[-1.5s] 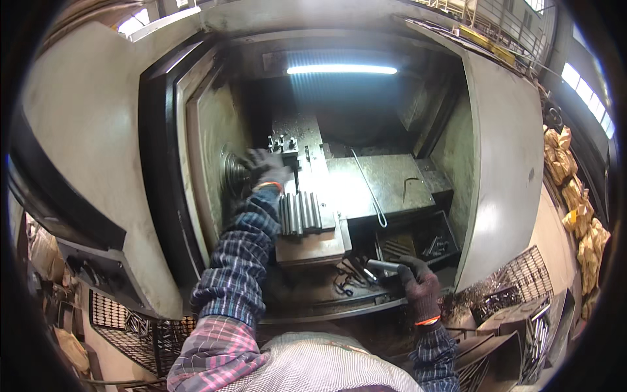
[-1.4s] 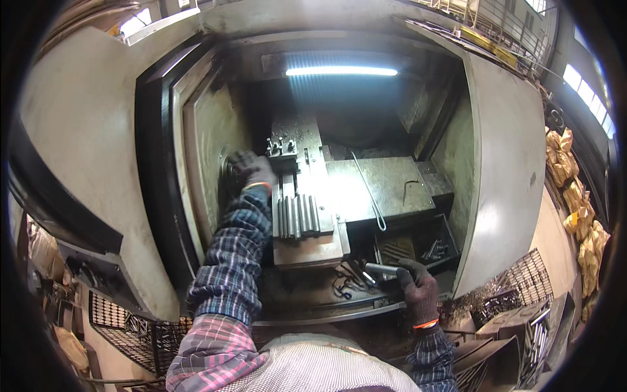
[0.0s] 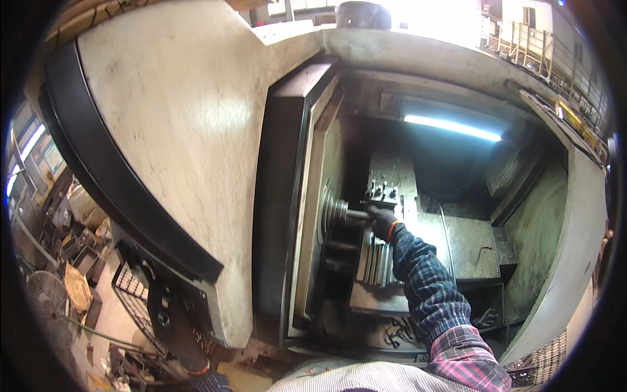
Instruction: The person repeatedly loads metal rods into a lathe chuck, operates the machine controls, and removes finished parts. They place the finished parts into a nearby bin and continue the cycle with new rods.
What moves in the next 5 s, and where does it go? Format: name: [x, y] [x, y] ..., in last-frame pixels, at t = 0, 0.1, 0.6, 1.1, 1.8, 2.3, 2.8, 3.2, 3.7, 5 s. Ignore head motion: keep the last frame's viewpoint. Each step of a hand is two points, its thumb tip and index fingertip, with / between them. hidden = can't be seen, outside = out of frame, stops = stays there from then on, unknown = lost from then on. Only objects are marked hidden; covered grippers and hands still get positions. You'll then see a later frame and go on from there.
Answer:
hollow steel rod: [164, 318] [171, 325] [192, 336] [235, 371] [311, 372] outside outside hidden outside outside
left hand: [170, 302]/[157, 286] [174, 304]/[161, 289] [194, 313]/[181, 298] [236, 344]/[236, 334] [319, 379]/[325, 363] outside outside outside outside outside
right hand: [367, 206]/[365, 209] [350, 215]/[353, 208] [339, 224]/[343, 203] [361, 245]/[363, 234] [328, 385]/[330, 365] outside outside unknown

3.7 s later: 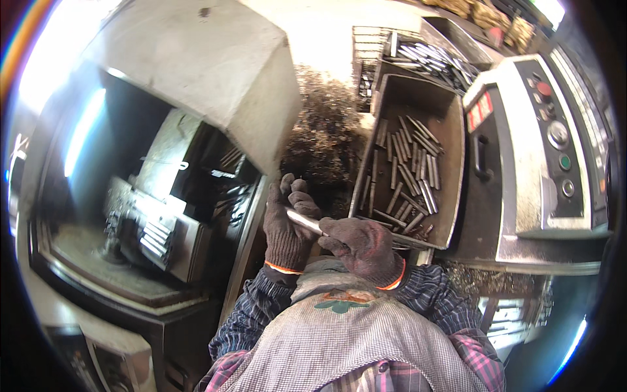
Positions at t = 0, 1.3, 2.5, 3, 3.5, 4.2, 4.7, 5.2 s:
hollow steel rod: [307, 222] [326, 180] [515, 312] hidden hidden [560, 239] [538, 146] [545, 164]
hollow steel rod: hidden [380, 219] [504, 353] [503, 365] [497, 368] [535, 284] [536, 289] [538, 282]
hollow steel rod: hidden hidden [546, 294] hidden hidden [573, 256] [552, 157] [562, 176]
left hand: [269, 184]/[284, 179] [327, 152]/[338, 154] [515, 315]/[518, 310] [533, 277]/[538, 272] [529, 324]/[532, 322] [567, 248]/[552, 235] [542, 155]/[545, 143] [546, 177]/[555, 160]
right hand: [325, 244]/[325, 228] [395, 231]/[394, 223] [507, 349]/[507, 346] [500, 364]/[500, 361] [499, 364]/[501, 365] [529, 295]/[525, 297] [531, 289]/[534, 297] [532, 286]/[547, 287]

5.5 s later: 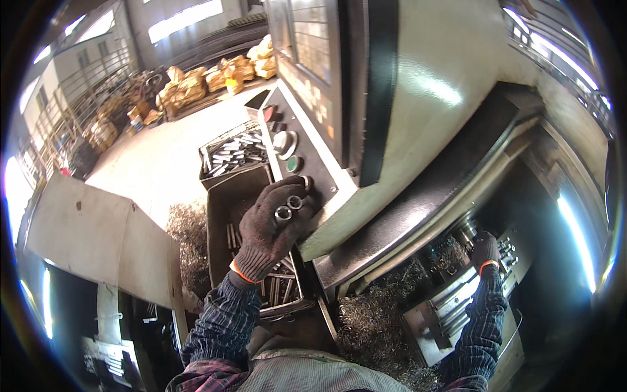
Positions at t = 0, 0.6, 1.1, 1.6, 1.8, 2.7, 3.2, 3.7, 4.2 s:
hollow steel rod: [283, 214] [234, 240] [136, 316] [105, 347] [104, 354] [100, 388] hidden hidden hidden
hollow steel rod: [295, 203] [231, 239] [115, 317] [118, 353] [109, 349] [93, 338] [103, 380] outside [115, 391]
left hand: [304, 213]/[302, 187] [236, 210]/[253, 201] [144, 323]/[148, 299] [104, 343]/[102, 343] [108, 367]/[107, 368] unknown
right hand: [479, 244]/[482, 234] [432, 269]/[431, 272] [190, 327]/[177, 308] [130, 340]/[129, 333] [122, 337]/[121, 332] [103, 329]/[105, 329] [101, 371]/[106, 372] outside outside

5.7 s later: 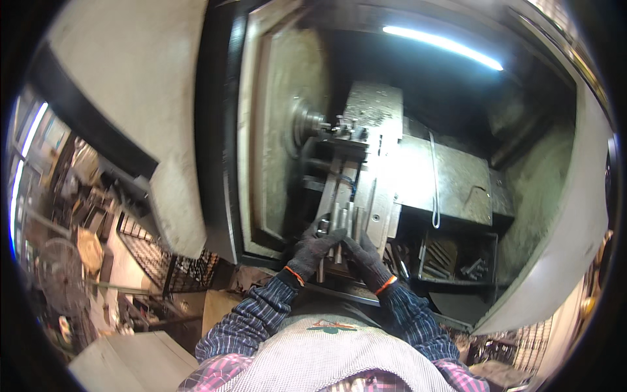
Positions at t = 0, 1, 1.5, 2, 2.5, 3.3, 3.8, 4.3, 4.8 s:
hollow steel rod: [324, 227] [131, 263] hidden hidden hidden hidden hidden hidden hidden
hollow steel rod: [321, 255] [135, 267] hidden hidden hidden hidden hidden hidden hidden
bunch of steel rods: [344, 225] [136, 243] [155, 232] hidden hidden hidden hidden hidden hidden
left hand: [341, 233]/[339, 219] [115, 258]/[120, 245] [169, 231]/[169, 227] [287, 313]/[286, 313] outside outside unknown
right hand: [348, 239]/[347, 233] [116, 259]/[114, 236] [154, 270]/[150, 241] outside/[319, 383] outside outside outside outside outside

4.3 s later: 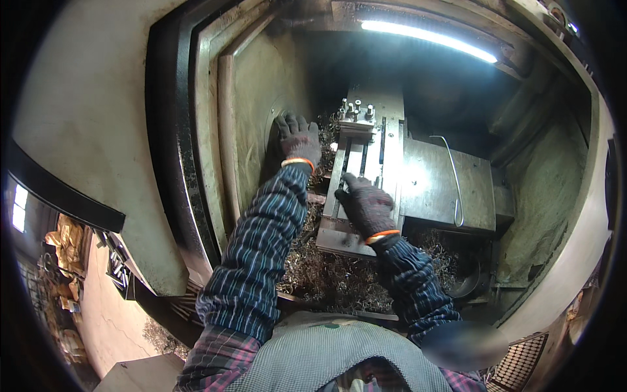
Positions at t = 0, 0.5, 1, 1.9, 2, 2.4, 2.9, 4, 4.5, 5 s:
hollow steel rod: [298, 160] [276, 197] [248, 249] [334, 243] [350, 240] [398, 234] [398, 210] [121, 307] [120, 285] [143, 280]
steel rod: hidden [368, 208] [368, 208] [368, 208] [368, 208] [368, 208] [368, 208] [332, 140] [312, 132] hidden
left hand: [313, 133]/[309, 126] [368, 144]/[360, 134] [263, 250]/[257, 232] [328, 119]/[326, 121] [329, 124]/[326, 118] [335, 132]/[334, 128] [306, 229]/[304, 222] [124, 292]/[113, 277] [115, 266]/[105, 257] [143, 267]/[121, 256]
right hand: [339, 195]/[350, 184] [319, 242]/[317, 228] [300, 235]/[302, 231] [344, 240]/[340, 226] [366, 237]/[360, 226] [398, 234]/[392, 223] [387, 218]/[395, 200] [346, 128]/[344, 135] [302, 134]/[313, 141] [309, 145]/[309, 132]

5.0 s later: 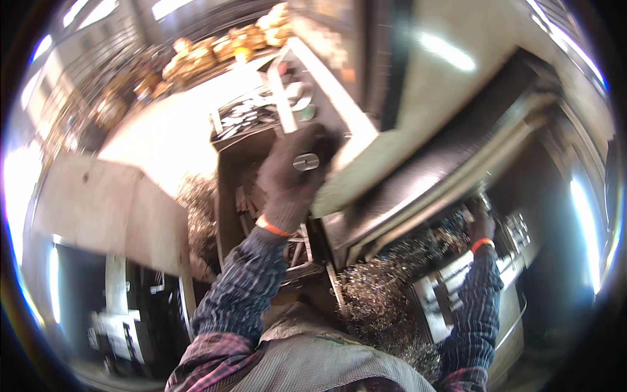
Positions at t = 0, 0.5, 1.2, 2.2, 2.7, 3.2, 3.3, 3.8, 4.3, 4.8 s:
hollow steel rod: [306, 163] [266, 247] [126, 311] [151, 307] [143, 315] [146, 307] [144, 307] [116, 316] [115, 356] [122, 361]
hollow steel rod: hidden hidden [109, 361] [109, 361] [112, 343] [116, 325] [118, 326] [114, 331] hidden hidden
left hand: [316, 154]/[314, 125] [272, 256]/[275, 224] [109, 308]/[113, 289] [159, 363]/[154, 364] [119, 365]/[117, 368] [122, 323]/[123, 329] [122, 324]/[124, 332] [163, 359]/[152, 359] unknown
right hand: [467, 210]/[474, 201] [485, 191]/[501, 176] [139, 315]/[136, 302] [147, 298]/[150, 297] [140, 306]/[141, 305] [142, 296]/[144, 295] [141, 297]/[142, 296] [112, 307]/[113, 306] [109, 348]/[113, 347] [120, 363]/[124, 358]

